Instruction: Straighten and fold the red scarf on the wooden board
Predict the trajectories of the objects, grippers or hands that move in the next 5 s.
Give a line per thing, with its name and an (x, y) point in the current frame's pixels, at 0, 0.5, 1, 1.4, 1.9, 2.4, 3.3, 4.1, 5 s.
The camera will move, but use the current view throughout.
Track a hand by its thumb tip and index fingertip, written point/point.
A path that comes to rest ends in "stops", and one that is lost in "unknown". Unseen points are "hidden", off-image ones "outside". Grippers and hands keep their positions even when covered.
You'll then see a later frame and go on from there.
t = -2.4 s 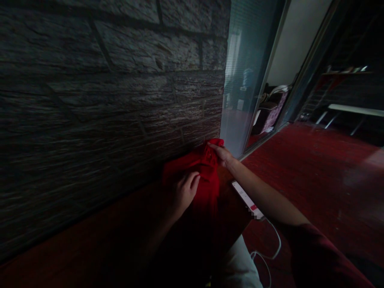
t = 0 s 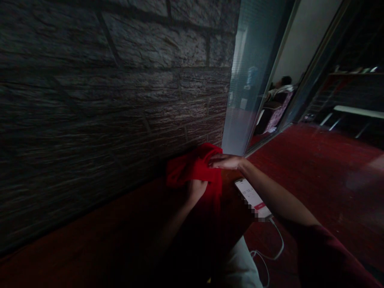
right hand: (209, 169)/(208, 167) (211, 168)/(210, 165) (213, 164)/(211, 161) (212, 175)/(210, 171) (217, 172)/(216, 168) (219, 170)/(218, 166) (218, 173)/(217, 172) (214, 171)/(213, 169) (215, 176)/(217, 169)

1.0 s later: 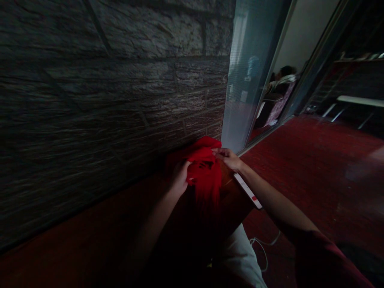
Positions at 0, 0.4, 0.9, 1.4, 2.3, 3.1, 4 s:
right hand: (211, 156)/(209, 154) (210, 167)/(208, 163) (215, 164)/(214, 161) (216, 162)/(216, 159) (216, 165)/(215, 164) (212, 163)/(211, 162) (212, 168)/(215, 161)

